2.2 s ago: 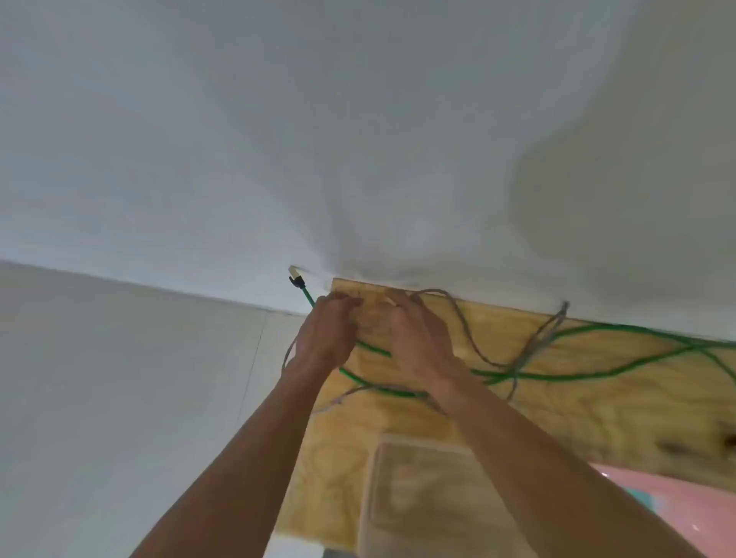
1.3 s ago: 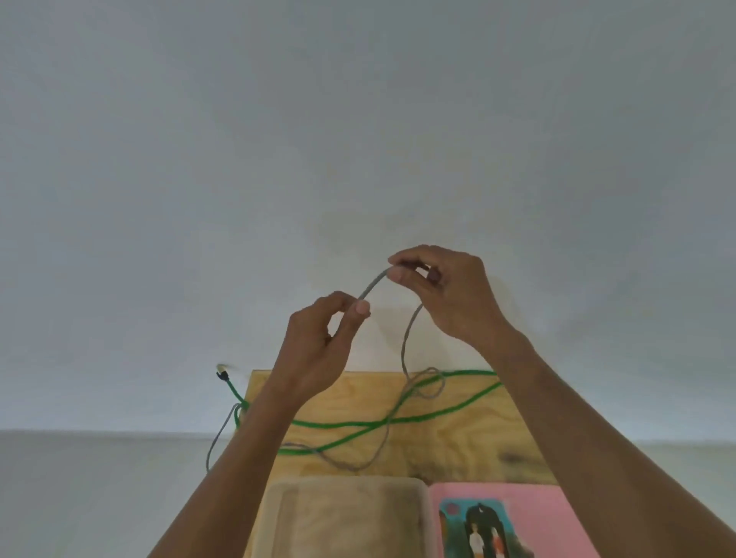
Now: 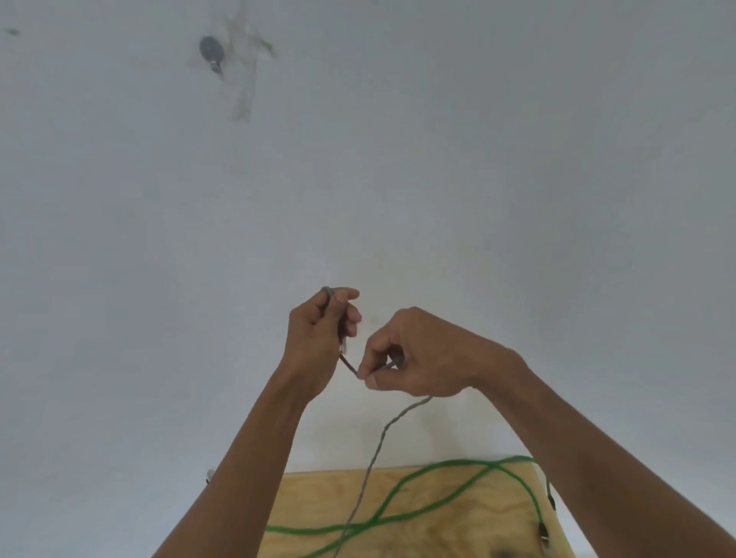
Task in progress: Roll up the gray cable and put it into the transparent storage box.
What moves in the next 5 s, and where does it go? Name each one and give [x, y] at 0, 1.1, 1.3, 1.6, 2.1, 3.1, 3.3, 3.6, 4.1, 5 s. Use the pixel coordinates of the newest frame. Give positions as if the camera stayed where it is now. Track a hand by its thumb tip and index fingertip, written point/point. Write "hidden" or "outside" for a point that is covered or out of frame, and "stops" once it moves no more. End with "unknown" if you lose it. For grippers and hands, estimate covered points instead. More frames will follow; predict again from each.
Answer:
gray cable: [391, 422] [368, 307] [365, 299] [363, 274] [379, 264] [362, 262] [348, 233] [309, 201] [356, 305] [336, 257]
left hand: [341, 294]/[358, 300] [368, 267]/[391, 275] [368, 268]/[384, 271] [377, 282]/[383, 309] [381, 216]/[408, 230] [364, 209]/[387, 230] [357, 194]/[374, 213] [331, 196]/[345, 212] [358, 240]/[379, 310] [358, 247]/[366, 296]
right hand: [368, 372]/[362, 375] [373, 323]/[362, 338] [367, 333]/[359, 342] [387, 311]/[386, 321] [379, 277]/[383, 298] [367, 265]/[368, 290] [350, 279]/[337, 295] [339, 294]/[333, 310] [354, 271]/[363, 256] [351, 320]/[367, 335]

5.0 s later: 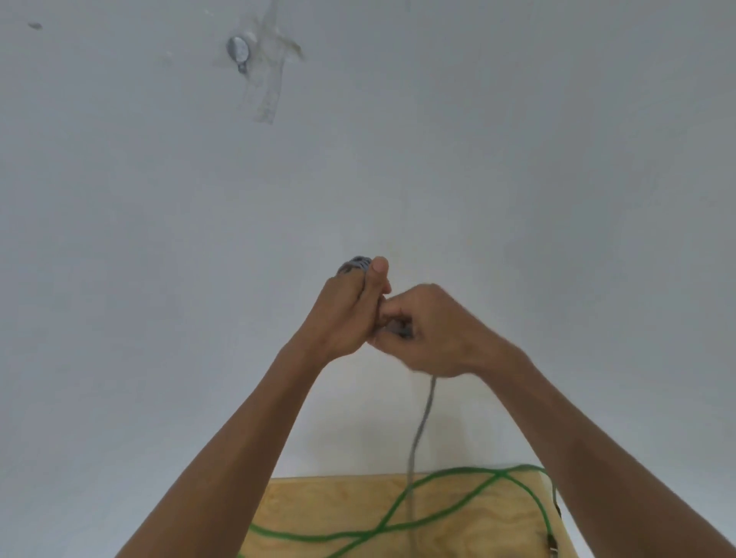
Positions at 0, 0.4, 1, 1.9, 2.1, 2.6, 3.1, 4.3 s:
gray cable: [358, 266] [387, 306] [360, 276] [364, 292] [370, 304] [366, 349] [370, 322] [328, 317]
left hand: [379, 255]/[386, 306] [393, 258]/[416, 286] [379, 264]/[380, 320] [403, 296]/[375, 343] [399, 292]/[391, 359] [368, 281]/[371, 367] [370, 264]/[372, 343] [289, 260]/[290, 316]
right hand: [371, 330]/[389, 346] [380, 286]/[379, 288] [381, 305]/[374, 307] [401, 351]/[379, 364] [398, 353]/[383, 354] [368, 316]/[370, 324] [377, 279]/[374, 308] [344, 314]/[333, 312]

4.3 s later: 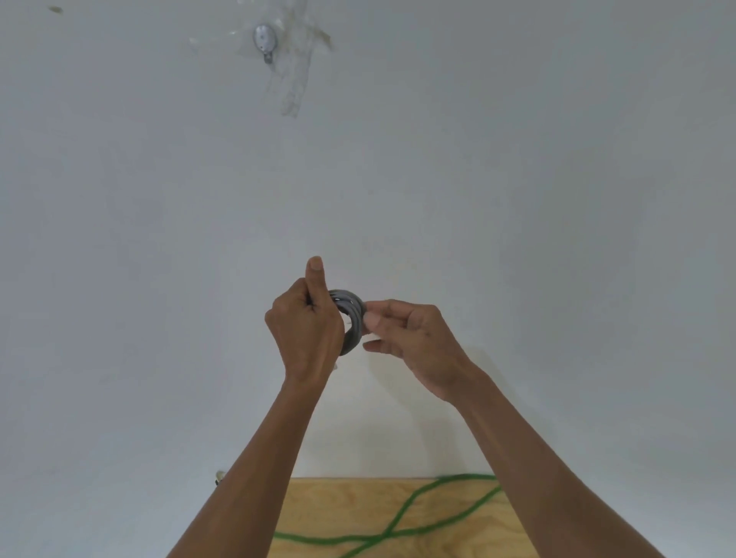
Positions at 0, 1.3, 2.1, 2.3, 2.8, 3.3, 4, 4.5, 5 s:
gray cable: [351, 319] [343, 323] [346, 329] [345, 334] [344, 330] [338, 333] [350, 362] [351, 455] outside
left hand: [313, 258]/[312, 317] [302, 272]/[311, 328] [307, 280]/[312, 333] [304, 285]/[316, 335] [304, 283]/[314, 335] [297, 288]/[312, 339] [316, 321]/[349, 348] [322, 423]/[345, 439] [239, 557]/outside
right hand: [368, 317]/[355, 314] [335, 340]/[339, 331] [343, 356]/[343, 324] [334, 370]/[345, 316] [345, 342]/[350, 326] [344, 341]/[349, 315] [364, 361]/[368, 339] [367, 447]/[367, 427] outside

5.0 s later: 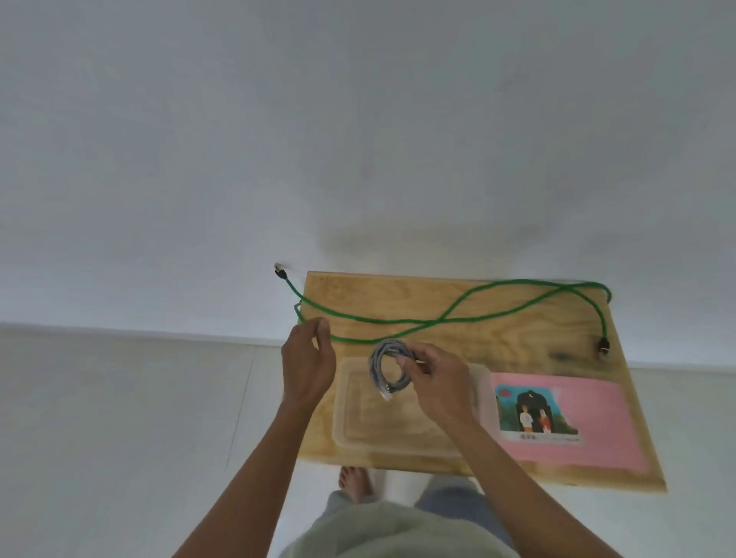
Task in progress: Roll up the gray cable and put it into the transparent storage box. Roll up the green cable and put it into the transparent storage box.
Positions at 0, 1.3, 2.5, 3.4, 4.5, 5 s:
gray cable: [391, 366] [365, 391] stops
green cable: [443, 320] [443, 320] [443, 320] [445, 311] [417, 208] [445, 126]
left hand: [321, 324]/[327, 328] [345, 376]/[336, 356] [339, 310]/[339, 297] [366, 320]/[360, 318] [350, 218]/[340, 236] [338, 203]/[343, 232]
right hand: [401, 357]/[399, 348] [384, 380]/[389, 374] [417, 316]/[413, 310] [415, 320]/[413, 323] [423, 215]/[414, 207] [457, 164]/[467, 115]

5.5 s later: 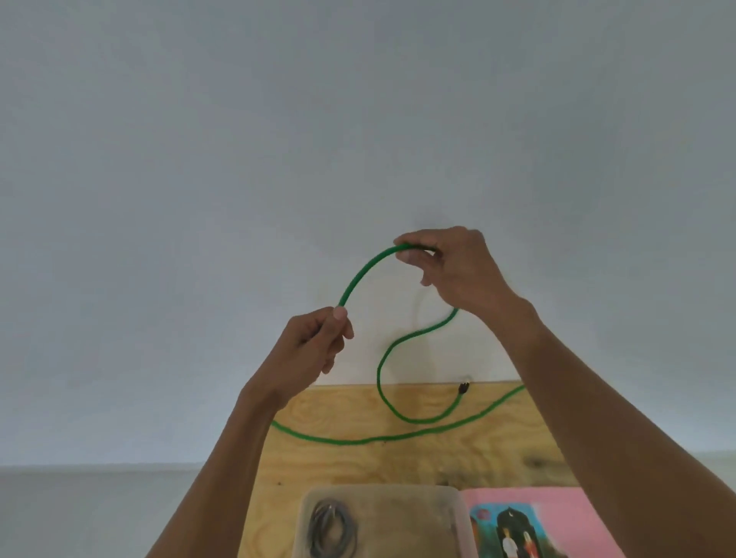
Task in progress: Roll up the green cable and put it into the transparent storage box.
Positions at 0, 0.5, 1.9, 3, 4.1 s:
green cable: [414, 247] [404, 257] [417, 230] [425, 218] [415, 207]
left hand: [342, 304]/[348, 340] [442, 257]/[455, 241] [435, 200]/[454, 207] [457, 183]/[475, 200] [435, 178]/[446, 195]
right hand: [401, 250]/[395, 239] [412, 299]/[408, 330] [420, 260]/[419, 266] [424, 268]/[424, 283] [427, 289]/[410, 286]

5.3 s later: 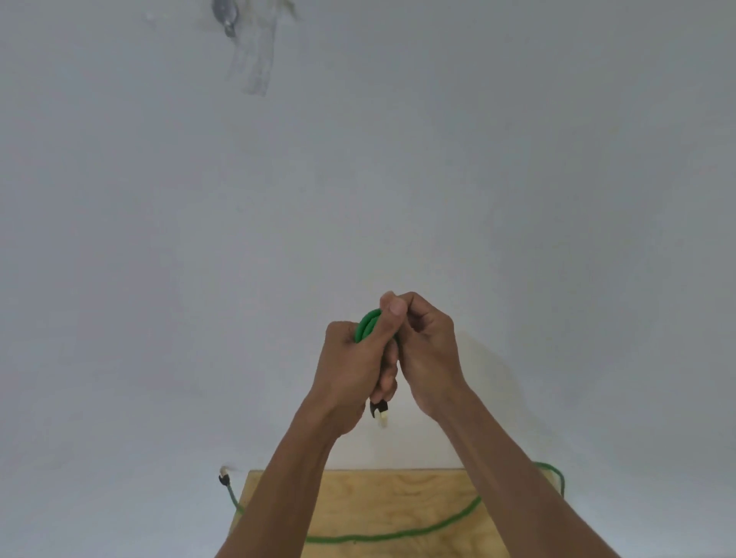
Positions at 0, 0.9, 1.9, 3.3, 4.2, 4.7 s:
green cable: [368, 326] [379, 348] [360, 372] [371, 451] outside outside
left hand: [405, 303]/[390, 365] [352, 290]/[363, 341] [349, 311]/[343, 365] [353, 404]/[352, 460] outside outside
right hand: [386, 295]/[383, 325] [382, 321]/[370, 322] [352, 386]/[347, 374] [380, 458]/[380, 435] outside/[375, 556] outside

